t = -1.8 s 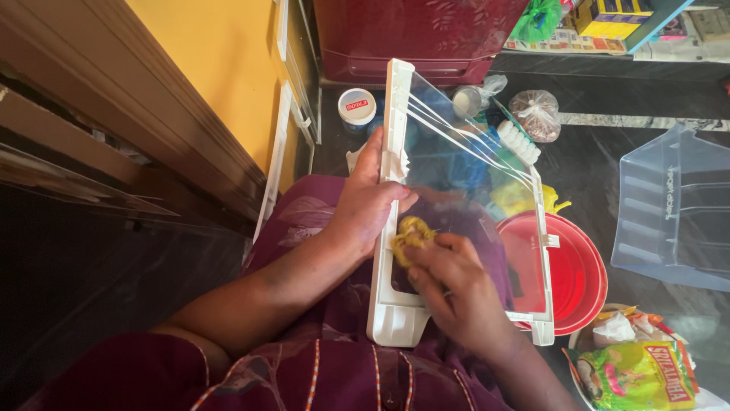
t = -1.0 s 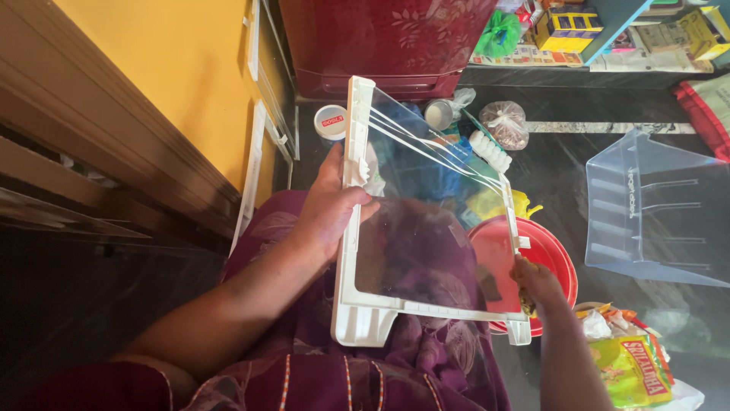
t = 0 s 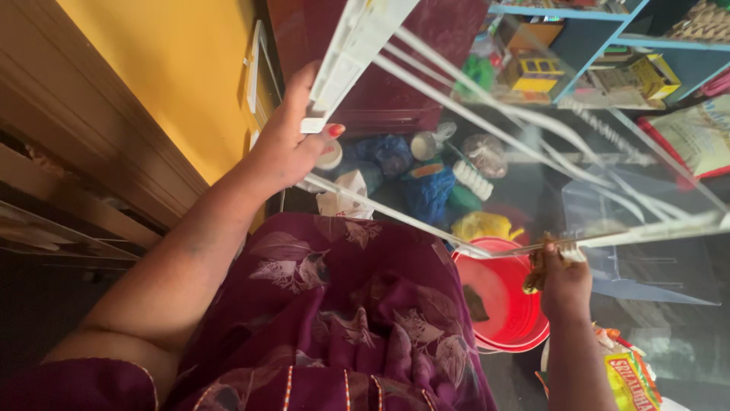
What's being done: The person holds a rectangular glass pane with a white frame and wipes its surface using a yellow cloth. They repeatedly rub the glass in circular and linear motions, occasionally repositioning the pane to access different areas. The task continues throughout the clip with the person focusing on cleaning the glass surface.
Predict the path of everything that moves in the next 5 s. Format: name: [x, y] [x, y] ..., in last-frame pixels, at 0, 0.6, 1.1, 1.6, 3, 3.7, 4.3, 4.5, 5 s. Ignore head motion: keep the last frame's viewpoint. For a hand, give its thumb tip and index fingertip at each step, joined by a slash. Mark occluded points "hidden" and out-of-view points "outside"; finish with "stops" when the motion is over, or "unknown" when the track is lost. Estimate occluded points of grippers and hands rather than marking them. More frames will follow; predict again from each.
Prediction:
glass shelf with white frame: [473, 154] [413, 244] [378, 271] [369, 263] [404, 264] [414, 254] stops
yellow cloth: [540, 268] [511, 276] [493, 289] [481, 297] [498, 277] [408, 259] [448, 251] [448, 236] [359, 239]
left hand: [337, 133]/[324, 61] [257, 153]/[282, 169] [269, 160]/[258, 125] [273, 204]/[293, 161] [314, 230]/[329, 178] [324, 232]/[331, 181] [325, 236]/[337, 187] stops
right hand: [548, 244]/[541, 244] [503, 284]/[512, 271] [497, 291]/[488, 283] [480, 310]/[484, 282] [493, 277]/[495, 270] [392, 268]/[388, 249] [446, 269]/[460, 247] [434, 254]/[443, 234] [364, 264]/[349, 238]

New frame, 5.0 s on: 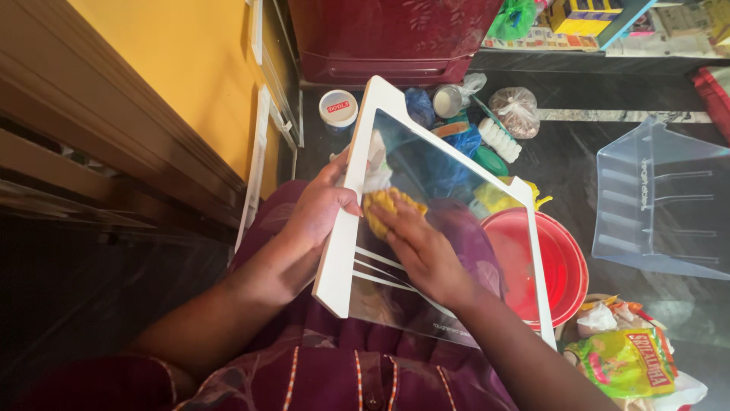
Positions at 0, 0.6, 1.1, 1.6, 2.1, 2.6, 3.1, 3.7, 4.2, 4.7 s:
glass shelf with white frame: [443, 233] [434, 228] [433, 224] [433, 231] [436, 230] [511, 147] [449, 164] [382, 202] [342, 183] [317, 180]
yellow cloth: [388, 210] [431, 197] [382, 110] [505, 187] [530, 267] [680, 210] [591, 284] [484, 269] [537, 285] [270, 276]
left hand: [352, 207]/[361, 148] [364, 203]/[370, 146] [366, 207]/[368, 141] [359, 206]/[361, 142] [356, 201]/[365, 137] [323, 56]/[332, 21] outside outside/[227, 3] outside/[199, 17] outside/[215, 34]
right hand: [391, 238]/[376, 208] [440, 200]/[438, 171] [394, 126]/[381, 100] [503, 201]/[501, 185] [536, 239]/[520, 252] outside/[729, 175] [657, 283]/[626, 288] [503, 266]/[496, 244] [517, 294]/[527, 271] [242, 353]/[251, 317]

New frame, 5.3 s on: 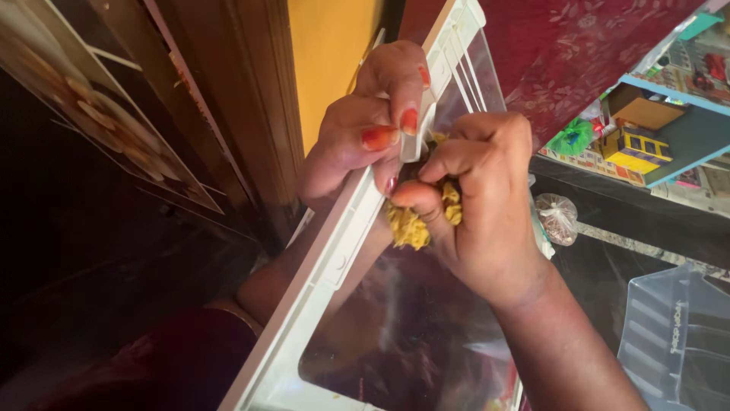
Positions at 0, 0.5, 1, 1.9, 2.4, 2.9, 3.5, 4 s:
glass shelf with white frame: [439, 263] [436, 250] [441, 246] [448, 261] [443, 256] [451, 262] stops
yellow cloth: [422, 212] [455, 111] [499, 186] [469, 186] [421, 230] [539, 251] [435, 250] [519, 218]
right hand: [384, 196]/[431, 164] [467, 76]/[476, 65] [515, 152]/[514, 140] [483, 218]/[516, 132] [437, 272]/[424, 220] [542, 251]/[540, 257] [445, 293]/[437, 263] [520, 223]/[522, 230]

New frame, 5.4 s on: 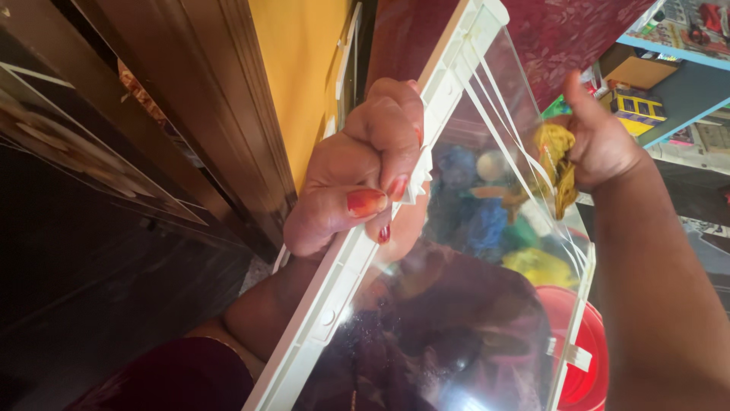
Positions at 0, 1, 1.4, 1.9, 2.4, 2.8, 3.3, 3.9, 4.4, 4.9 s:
glass shelf with white frame: [468, 274] [457, 292] [460, 265] [478, 271] [632, 215] [633, 223] [464, 227] [408, 255] [395, 271] [389, 265]
yellow cloth: [554, 162] [509, 210] [543, 322] [559, 307] outside [656, 407] [492, 379] [520, 371] [366, 272] [375, 323]
left hand: [363, 209]/[366, 233] [359, 200]/[368, 222] [400, 180]/[397, 212] [526, 189]/[503, 179] [564, 115]/outside [585, 65]/outside outside/[397, 39] [255, 41]/[315, 104] [271, 60]/[324, 122] [263, 67]/[311, 121]
right hand: [578, 83]/[538, 142] [518, 177]/[523, 174] [552, 321]/[541, 313] [574, 286]/[551, 290] outside outside/[716, 386] [545, 360]/[532, 337] [543, 337]/[559, 326] [358, 350]/[346, 281] [371, 407]/[360, 318]

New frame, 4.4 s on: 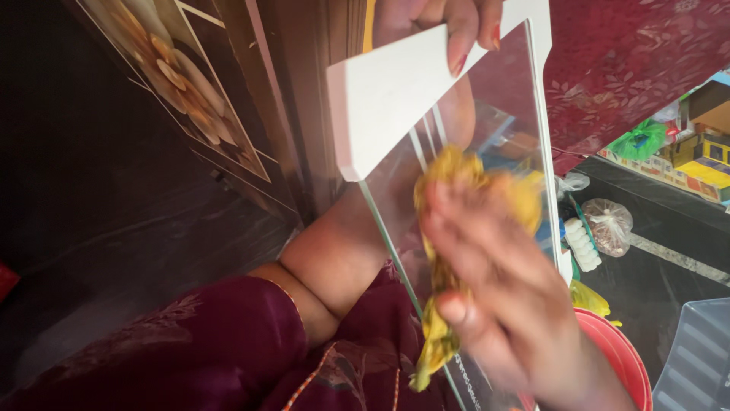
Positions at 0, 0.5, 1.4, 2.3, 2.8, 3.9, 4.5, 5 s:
glass shelf with white frame: [479, 240] [476, 233] [490, 247] [488, 247] [494, 249] [491, 251] [483, 252] [486, 258]
yellow cloth: [462, 228] [452, 283] [433, 256] [553, 241] [444, 290] [467, 136] [528, 114] [561, 299]
left hand: [417, 9]/[440, 83] [408, 14]/[430, 79] [414, 25]/[446, 72] outside/[425, 80] [402, 20]/[432, 35] [417, 8]/[424, 77] [417, 1]/[412, 81] [411, 25]/[427, 54]
right hand: [440, 300]/[439, 233] [434, 359]/[440, 275] [437, 348]/[434, 258] [556, 248]/[560, 216] [448, 368]/[451, 299] [466, 163]/[456, 109] [533, 118]/[525, 101] [563, 302]/[564, 280]

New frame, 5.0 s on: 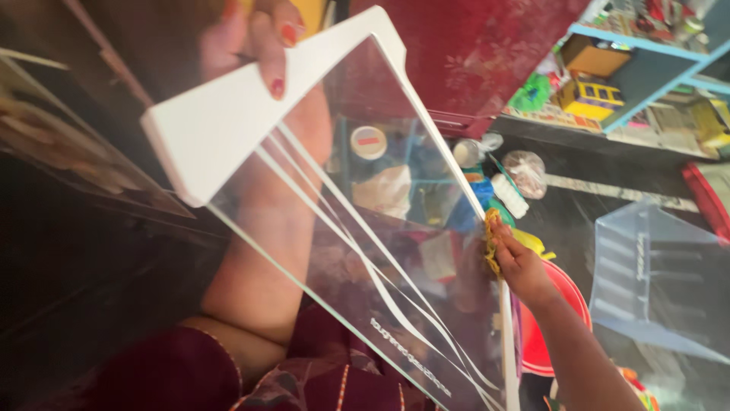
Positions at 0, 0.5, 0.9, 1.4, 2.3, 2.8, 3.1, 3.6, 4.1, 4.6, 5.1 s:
glass shelf with white frame: [382, 234] [380, 222] [375, 219] [379, 221] [383, 225] [389, 230] [389, 226] [398, 226] [403, 224] [391, 232] [392, 225]
yellow cloth: [493, 241] [495, 270] [505, 345] [516, 401] [513, 385] [419, 294] [459, 250] [488, 250] [489, 234] [368, 277] [496, 234]
left hand: [225, 25]/[254, 53] [210, 53]/[249, 68] [225, 69]/[264, 77] [225, 72]/[268, 75] [243, 81]/[279, 77] [232, 79]/[267, 70] [225, 70]/[259, 61] [248, 67]/[267, 43] [256, 50]/[275, 47] [246, 76]/[261, 50] [259, 62]/[279, 75]
right hand: [495, 243]/[491, 223] [496, 267]/[496, 256] [504, 336]/[500, 335] [549, 379]/[521, 361] [511, 385]/[505, 355] [437, 350]/[415, 303] [475, 280]/[460, 267] [495, 257]/[489, 232] [487, 242]/[483, 226] outside/[349, 268] [497, 241]/[498, 227]

